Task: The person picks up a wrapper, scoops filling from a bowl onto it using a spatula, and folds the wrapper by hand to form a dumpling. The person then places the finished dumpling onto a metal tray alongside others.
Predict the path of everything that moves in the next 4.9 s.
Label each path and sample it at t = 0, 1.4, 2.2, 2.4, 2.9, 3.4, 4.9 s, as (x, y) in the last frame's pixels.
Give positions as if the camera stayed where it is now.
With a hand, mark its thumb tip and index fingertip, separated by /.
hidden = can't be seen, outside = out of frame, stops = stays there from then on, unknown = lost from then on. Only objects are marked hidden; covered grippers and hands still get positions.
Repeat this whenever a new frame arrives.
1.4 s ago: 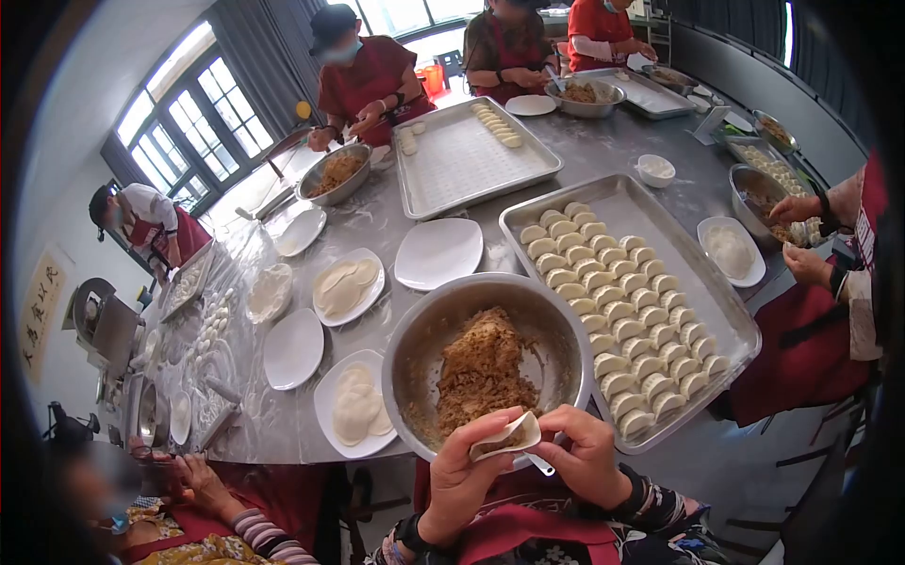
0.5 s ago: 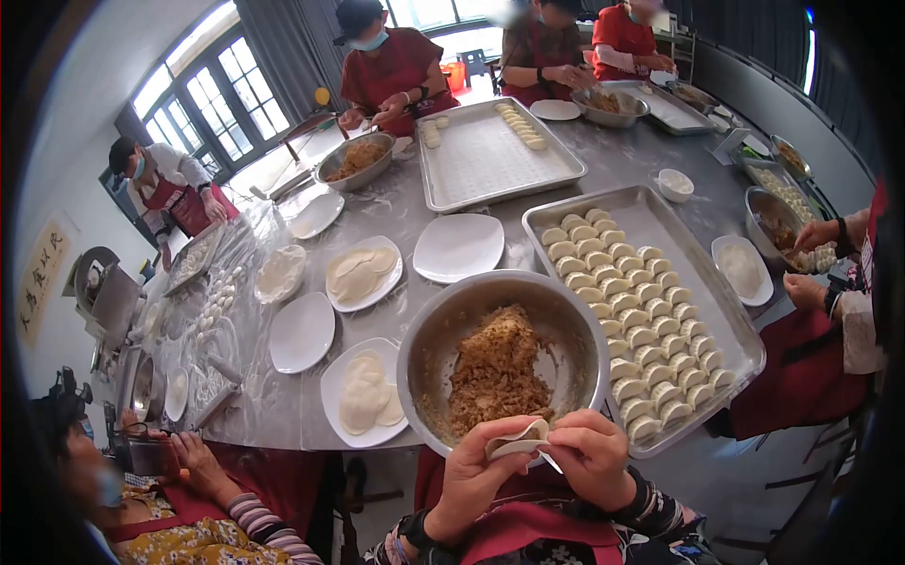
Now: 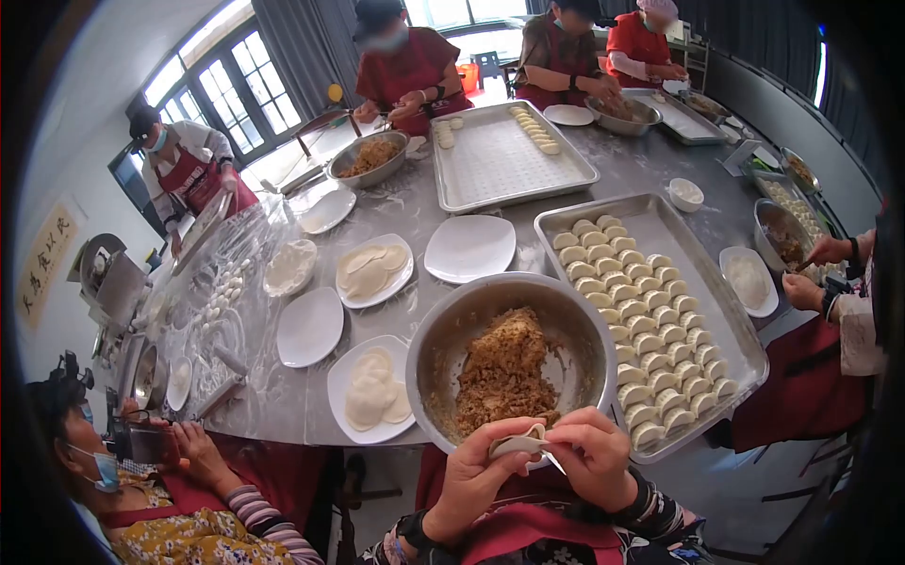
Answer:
left hand: (525, 456)/(524, 423) (516, 455)/(524, 422) (507, 452)/(511, 414) (508, 450)/(508, 408) (505, 444)/(508, 406) (505, 446)/(500, 407) (514, 450)/(513, 415)
right hand: (546, 444)/(549, 432) (530, 446)/(537, 435) (518, 440)/(523, 430) (522, 436)/(525, 425) (517, 439)/(525, 430) stops

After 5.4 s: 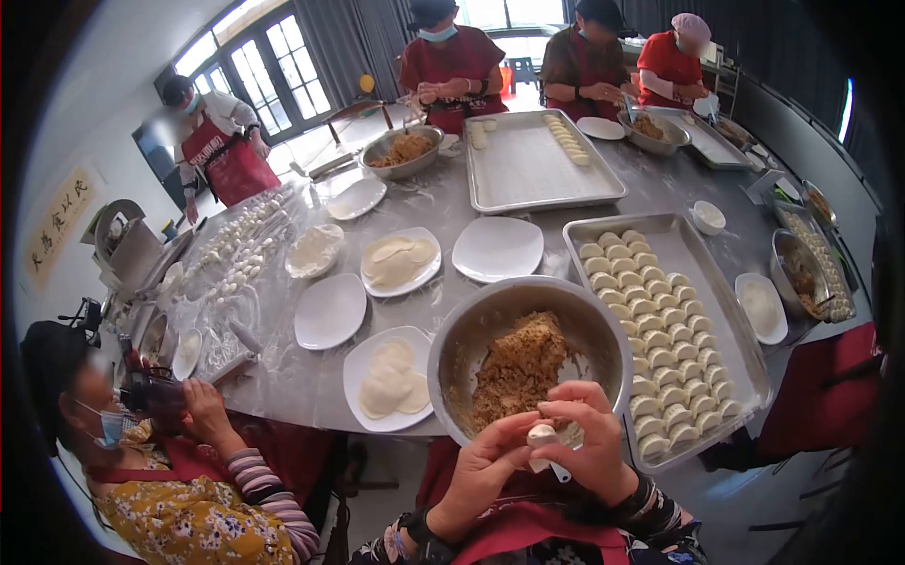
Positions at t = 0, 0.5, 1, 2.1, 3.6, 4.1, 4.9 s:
folded white dumpling: (542, 438) (547, 443) (549, 438) (583, 425) hidden (567, 434) (579, 426)
left hand: (531, 450)/(534, 413) (537, 451)/(540, 423) (549, 461)/(547, 420) (520, 415)/(576, 402) (547, 414)/(586, 417) (545, 412)/(581, 415) (547, 402)/(592, 400)
right hand: (537, 440)/(541, 418) (535, 457)/(527, 441) (552, 448)/(550, 431) (588, 428)/(591, 390) (560, 454)/(558, 446) (560, 456)/(559, 452) (582, 430)/(579, 421)

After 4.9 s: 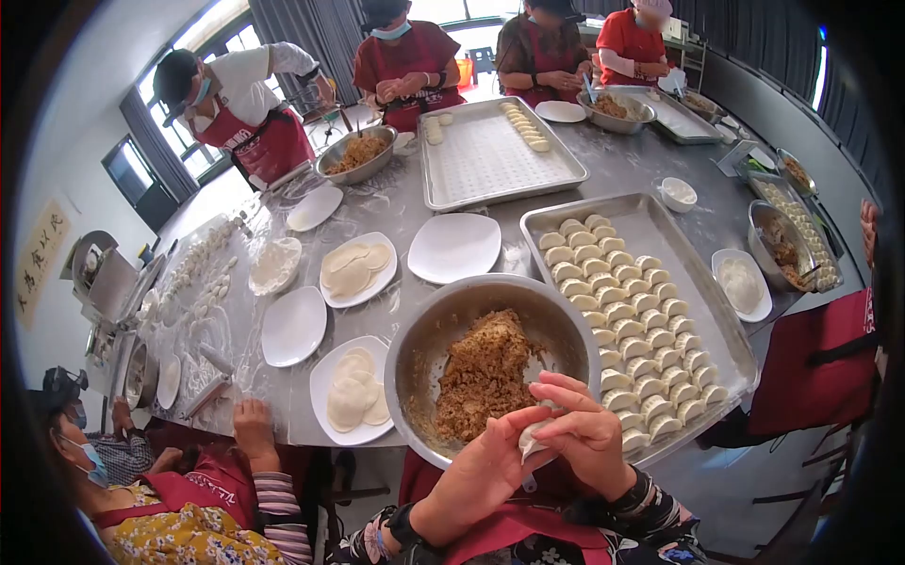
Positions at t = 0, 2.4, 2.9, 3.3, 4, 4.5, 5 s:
folded white dumpling: (534, 438) hidden hidden hidden hidden (634, 249) (634, 249)
flat metal spatula: (527, 480) (527, 480) (527, 480) (527, 480) (527, 480) (527, 446) (511, 444)

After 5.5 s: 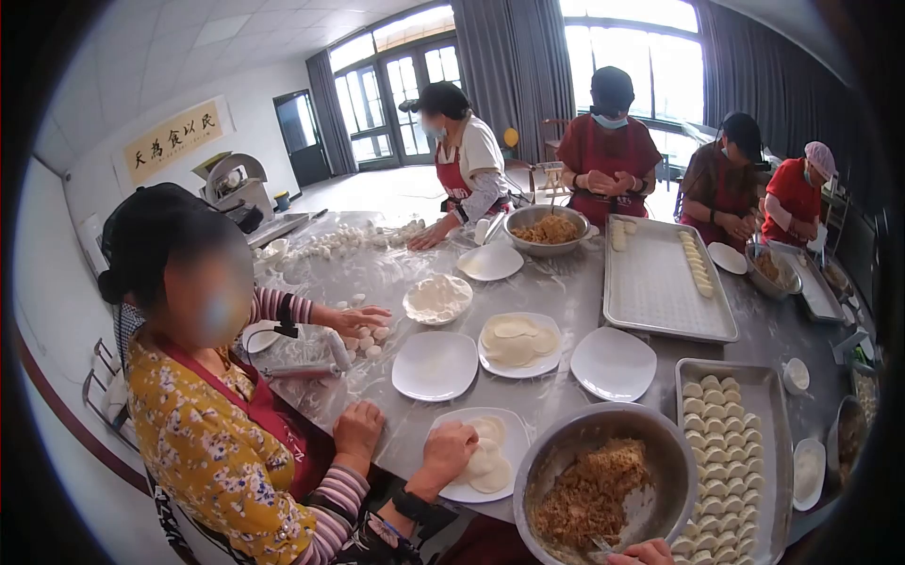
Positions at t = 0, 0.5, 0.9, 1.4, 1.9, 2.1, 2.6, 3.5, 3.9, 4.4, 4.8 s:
round dough wrapper: (479, 455) (475, 447) (474, 447) (468, 458) (489, 468) (476, 454) (496, 465) (478, 485) (495, 485) (590, 500) (578, 498)
flat metal spatula: (604, 548) (604, 546) (605, 545) (603, 547) (601, 543) (607, 539) (621, 536) (588, 532) (595, 530) (618, 519) (580, 532)
left hand: (475, 444)/(474, 442) (464, 456)/(465, 451) (457, 452)/(458, 443) (437, 447)/(467, 439) (445, 452)/(487, 446) (459, 450)/(473, 436) (470, 468)/(483, 461) (441, 480)/(463, 473) (448, 478)/(478, 470) (538, 488)/(572, 483) (530, 486)/(571, 484)

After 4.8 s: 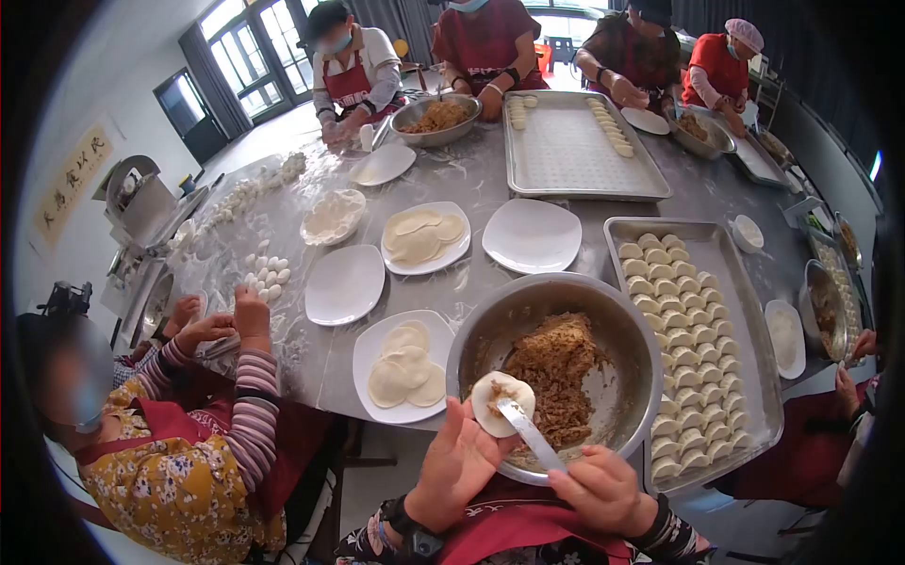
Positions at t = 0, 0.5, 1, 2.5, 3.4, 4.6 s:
round dough wrapper: (502, 403) (415, 402) (418, 409) (485, 422) (494, 424) (439, 411)
flat metal spatula: (533, 438) (534, 429) (542, 436) (543, 419) (535, 430) (524, 429)
left hand: (448, 396)/(506, 381) (371, 405)/(402, 378) (376, 411)/(406, 387) (431, 413)/(496, 396) (434, 412)/(498, 398) (385, 407)/(428, 387)
right hand: (562, 488)/(555, 477) (577, 446)/(569, 436) (584, 436)/(573, 433) (610, 406)/(594, 406) (604, 427)/(588, 424) (568, 444)/(553, 436)

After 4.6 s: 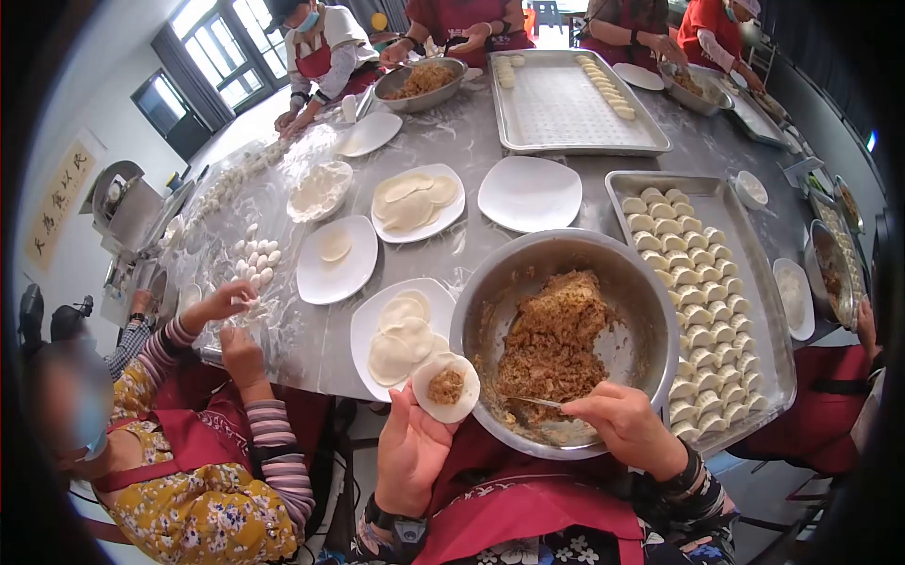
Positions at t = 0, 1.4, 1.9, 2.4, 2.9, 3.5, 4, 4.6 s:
round dough wrapper: (445, 387) (430, 394) (520, 407) (513, 413) (491, 399) (547, 423) (524, 491) (519, 471)
flat metal spatula: (539, 401) (560, 394) (587, 390) (560, 405) (629, 401) (609, 441) stops
left hand: (386, 388)/(431, 361) (379, 399)/(418, 369) (466, 397)/(517, 376) (453, 398)/(514, 380) (423, 394)/(482, 369) (487, 409)/(545, 390) (457, 493)/(516, 451) (457, 467)/(516, 435)
right hand: (585, 414)/(570, 407) (620, 366)/(603, 371) (657, 381)/(639, 383) (627, 390)/(610, 393) (663, 428)/(657, 415) (648, 453)/(653, 431) unknown

